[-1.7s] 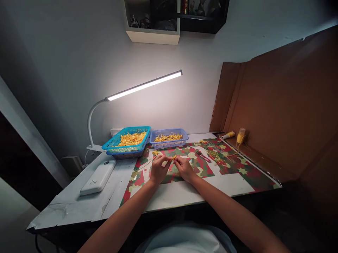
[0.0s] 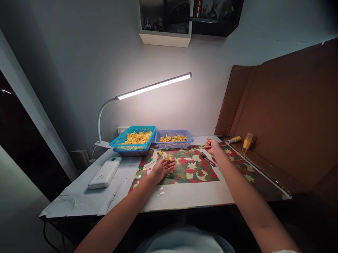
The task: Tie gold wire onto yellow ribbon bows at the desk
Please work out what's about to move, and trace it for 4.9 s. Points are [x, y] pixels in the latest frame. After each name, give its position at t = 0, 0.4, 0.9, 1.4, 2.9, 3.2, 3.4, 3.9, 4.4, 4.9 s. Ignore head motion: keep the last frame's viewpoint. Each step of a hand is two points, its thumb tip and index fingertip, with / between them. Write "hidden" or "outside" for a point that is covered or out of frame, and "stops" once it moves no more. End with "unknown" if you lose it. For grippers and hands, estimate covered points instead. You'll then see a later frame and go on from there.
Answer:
yellow ribbon bow with bell: [170, 158] [166, 155] [169, 157] [172, 162] [187, 191] stops
thin gold wire: hidden hidden [189, 151] [191, 155] [183, 161] [182, 166] [182, 166] [180, 168] [181, 171] [181, 171]
left hand: [168, 160]/[169, 159] [167, 157]/[165, 155] [168, 158]/[168, 158] [172, 159]/[172, 157] [192, 198]/[188, 194] [189, 203]/[193, 193] [189, 202]/[193, 194] [183, 194]/[186, 185] [185, 192]/[186, 192] [186, 192]/[185, 197]
right hand: [206, 137]/[210, 139] [207, 143]/[211, 143] [209, 143]/[212, 143] [210, 144]/[214, 147] [184, 138]/[184, 138] [180, 136]/[180, 138] [179, 137]/[180, 138] [174, 146]/[174, 146] [186, 184]/[186, 177] [192, 189]/[189, 193]

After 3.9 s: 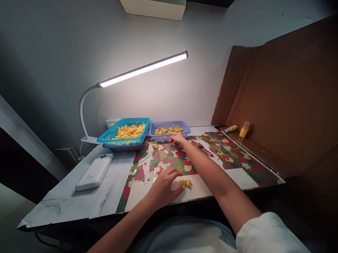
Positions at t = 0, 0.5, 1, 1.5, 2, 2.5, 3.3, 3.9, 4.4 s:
red thread snips: [205, 150] [205, 150] [205, 150] [203, 148] [201, 168] [191, 179] [201, 159] [209, 160] [216, 161]
left hand: [182, 188]/[185, 178] [184, 186]/[184, 185] [185, 185]/[184, 190] [182, 187]/[185, 187] [183, 188]/[186, 187] [183, 188]/[187, 187] [182, 189]/[187, 187] [145, 158]/[145, 160] [152, 158]/[148, 159]
right hand: [170, 138]/[170, 138] [185, 177]/[184, 171] [191, 182]/[188, 186] [205, 149]/[206, 149] [201, 167]/[201, 171] [197, 180]/[196, 181] [205, 162]/[203, 162] [198, 155]/[196, 151] [171, 156]/[168, 153]

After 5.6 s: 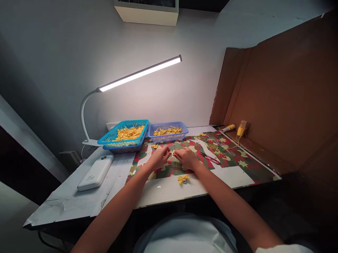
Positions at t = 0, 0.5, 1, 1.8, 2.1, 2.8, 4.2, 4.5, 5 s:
left hand: [171, 153]/[170, 155] [167, 148]/[168, 153] [173, 151]/[172, 154] [174, 151]/[171, 152] [174, 151]/[172, 152] [174, 149]/[172, 150] [174, 150]/[172, 148] [174, 151]/[173, 149] [174, 153]/[174, 152]
right hand: [174, 154]/[175, 157] [178, 151]/[178, 154] [173, 153]/[175, 158] [174, 153]/[175, 153] [174, 153]/[177, 149] [174, 152]/[177, 151] [173, 152]/[174, 153] [176, 152]/[174, 156] [175, 154]/[177, 158]

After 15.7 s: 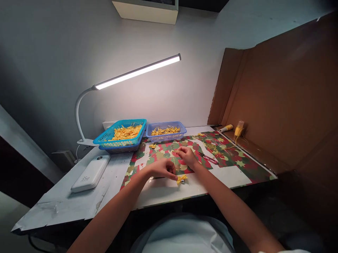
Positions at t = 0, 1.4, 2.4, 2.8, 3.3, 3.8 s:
yellow ribbon bow with bell: [182, 180] [174, 160] [173, 158] [174, 157] [173, 159] [172, 161]
left hand: [177, 179]/[173, 176] [169, 161]/[168, 164] [174, 160]/[168, 164] [171, 159]/[166, 162] [172, 161]/[166, 163] [170, 163]/[166, 165]
right hand: [176, 151]/[179, 154] [178, 158]/[180, 160] [172, 159]/[176, 162] [176, 154]/[179, 163] [174, 159]/[171, 160] [176, 154]/[175, 157]

